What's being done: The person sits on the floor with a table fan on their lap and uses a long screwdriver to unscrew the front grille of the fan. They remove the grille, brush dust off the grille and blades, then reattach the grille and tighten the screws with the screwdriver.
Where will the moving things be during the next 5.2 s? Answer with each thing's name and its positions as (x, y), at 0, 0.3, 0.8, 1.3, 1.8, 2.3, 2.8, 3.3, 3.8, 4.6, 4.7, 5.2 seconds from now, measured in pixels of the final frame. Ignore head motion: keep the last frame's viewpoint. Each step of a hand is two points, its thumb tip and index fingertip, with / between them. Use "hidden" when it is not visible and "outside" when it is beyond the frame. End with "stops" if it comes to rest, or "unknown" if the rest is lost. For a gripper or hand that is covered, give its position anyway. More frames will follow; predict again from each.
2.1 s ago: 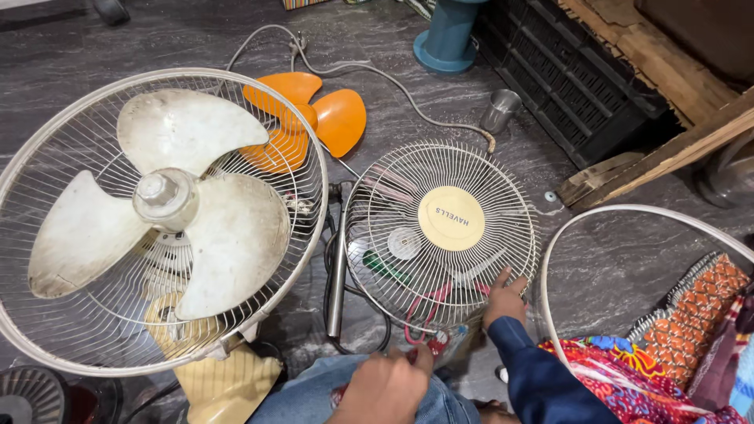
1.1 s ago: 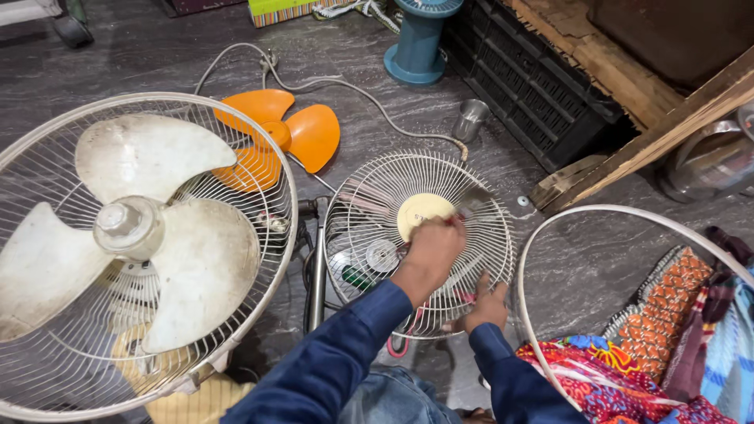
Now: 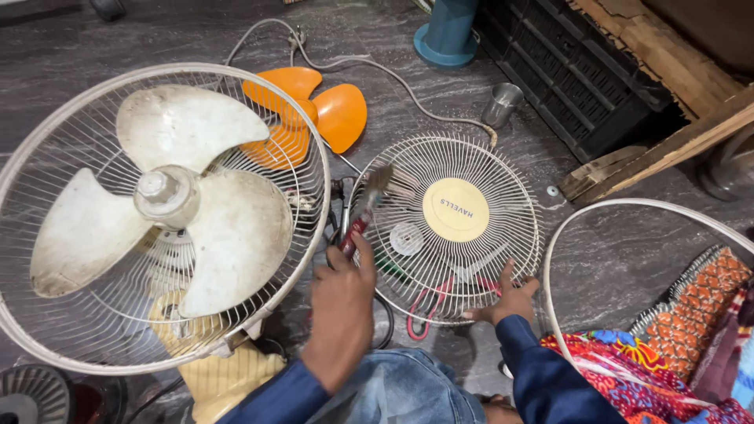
paintbrush with red handle: (359, 226) (441, 315) (449, 295) (417, 262) (380, 230) (358, 228) (360, 206) (381, 202) (377, 216) (330, 239) (324, 252) (310, 275)
left hand: (346, 297)/(357, 243) (421, 344)/(430, 309) (424, 320)/(433, 282) (409, 295)/(414, 258) (391, 253)/(390, 225) (365, 270)/(370, 230) (367, 244)/(371, 210) (373, 241)/(381, 205) (370, 263)/(380, 230) (331, 278)/(315, 256) (332, 282)/(304, 257) (384, 259)/(347, 234)
right hand: (461, 315)/(516, 252) (472, 312)/(513, 251) (470, 320)/(517, 255) (465, 322)/(514, 253) (455, 292)/(513, 253) stops

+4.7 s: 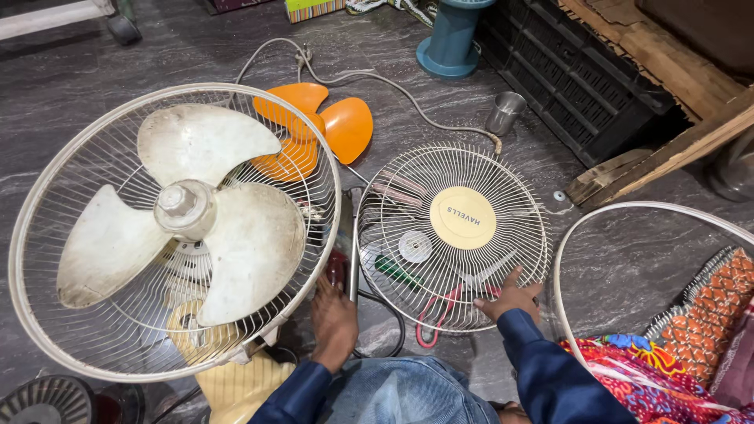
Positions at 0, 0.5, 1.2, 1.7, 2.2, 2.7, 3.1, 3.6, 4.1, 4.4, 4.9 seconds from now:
white Havells front fan grille: (454, 233) (453, 233) (458, 226) (578, 163) (507, 195) (448, 253) (438, 256) stops
paintbrush with red handle: (338, 259) (325, 282) (325, 282) (325, 282) (325, 282) (325, 282) (321, 270) (325, 273) (334, 247) (411, 252) (452, 300)
left hand: (346, 289)/(318, 265) (397, 266)/(359, 241) (378, 245)/(384, 257) (508, 173)/(474, 167) (548, 251)/(527, 230) (450, 360)/(438, 333) (342, 272)/(322, 261) (334, 272)/(310, 259) (342, 271)/(335, 262) (397, 271)/(402, 240) (430, 318)/(444, 300)
right hand: (472, 300)/(525, 259) (470, 300)/(528, 267) (488, 294)/(534, 269) (510, 343)/(494, 342) (588, 313)/(547, 304) (498, 322)/(495, 313) (483, 323)/(544, 312) (448, 340)/(466, 308) (443, 356)/(455, 321) (445, 356)/(451, 320) (453, 360)/(452, 323)

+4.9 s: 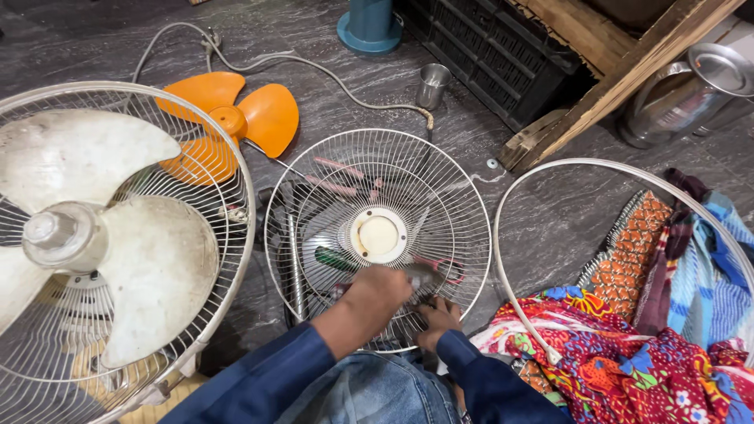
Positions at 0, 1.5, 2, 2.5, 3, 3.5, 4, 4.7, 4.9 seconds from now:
paintbrush with red handle: (401, 280) (410, 270) (331, 204) (350, 248) (379, 314) (361, 314) (350, 237) (398, 192) (404, 215)
left hand: (381, 302)/(394, 282) (419, 288)/(423, 281) (333, 218)/(329, 204) (377, 273)/(382, 263) (367, 319)/(373, 308) (364, 317)/(364, 314) (341, 266)/(354, 233) (383, 213)/(384, 190) (397, 238)/(395, 221)
right hand: (410, 338)/(406, 301) (427, 309)/(432, 247) (438, 317)/(427, 251) (438, 318)/(420, 261) (434, 311)/(426, 251) (438, 303)/(442, 241) (430, 265)/(473, 244) (410, 287)/(421, 262) (409, 302)/(413, 293)

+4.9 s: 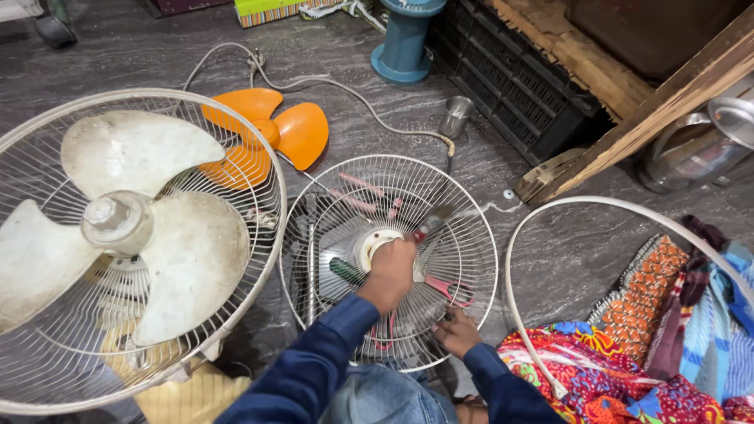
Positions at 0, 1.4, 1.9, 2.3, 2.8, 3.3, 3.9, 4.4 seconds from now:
white Havells front fan grille: (388, 260) (389, 260) (390, 262) (391, 262) (419, 272) (463, 231) (245, 74) outside
paintbrush with red handle: (418, 233) (396, 244) (303, 222) (274, 248) (262, 288) stops
left hand: (409, 255)/(409, 239) (384, 271)/(380, 258) (304, 259)/(284, 225) (286, 253)/(275, 236) (324, 253)/(313, 236) (348, 251)/(333, 204) (89, 150)/outside unknown
right hand: (416, 319)/(420, 312) (424, 339)/(421, 310) (433, 329)/(493, 282) (440, 328)/(467, 303) (445, 354)/(461, 323) (437, 344)/(431, 311) (425, 306)/(412, 276) (395, 302)/(381, 280)

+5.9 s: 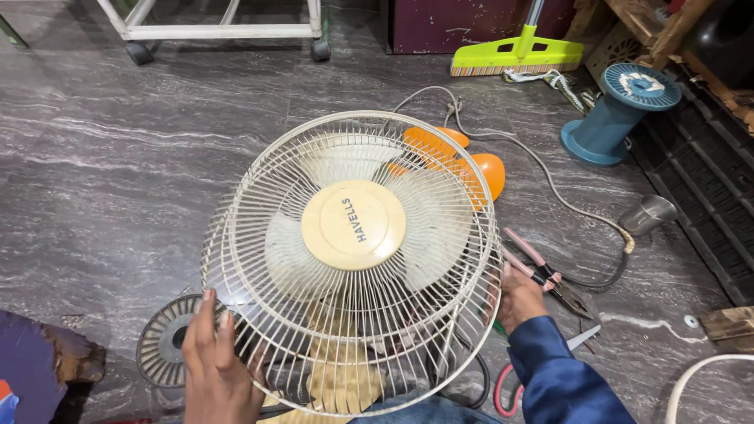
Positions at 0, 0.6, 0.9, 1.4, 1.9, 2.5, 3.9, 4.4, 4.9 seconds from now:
white Havells front fan grille: (353, 253) (396, 212) (412, 190) (446, 161) (483, 149) (556, 119) outside outside outside
left hand: (258, 349)/(231, 320) (275, 268)/(226, 257) (323, 219)/(273, 204) (383, 141)/(296, 132) (354, 240)/(336, 238) (363, 122)/(348, 136) unknown
right hand: (512, 261)/(497, 266) (555, 211)/(536, 225) (569, 199)/(550, 214) (602, 168)/(581, 183) (648, 159)/(624, 164) (736, 181)/(690, 194) outside outside outside

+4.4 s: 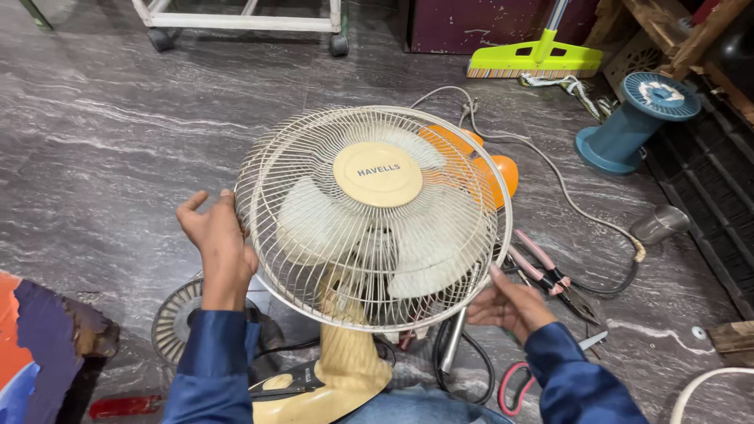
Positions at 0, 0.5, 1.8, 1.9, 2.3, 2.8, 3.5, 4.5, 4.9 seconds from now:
white Havells front fan grille: (376, 210) (354, 227) (374, 221) (373, 221) (359, 221) (361, 218) stops
left hand: (226, 193)/(202, 191) (216, 226)/(222, 219) (243, 195)/(255, 206) (241, 195)/(255, 204) (222, 210)/(236, 210) (217, 199)/(233, 204) (209, 180)/(226, 194) (230, 167)/(205, 161) (222, 174)/(202, 165)
right hand: (498, 266)/(476, 294) (475, 273)/(474, 262) (496, 263)/(486, 284) (496, 263)/(493, 287) (490, 239)/(482, 253) (492, 243)/(484, 255) stops

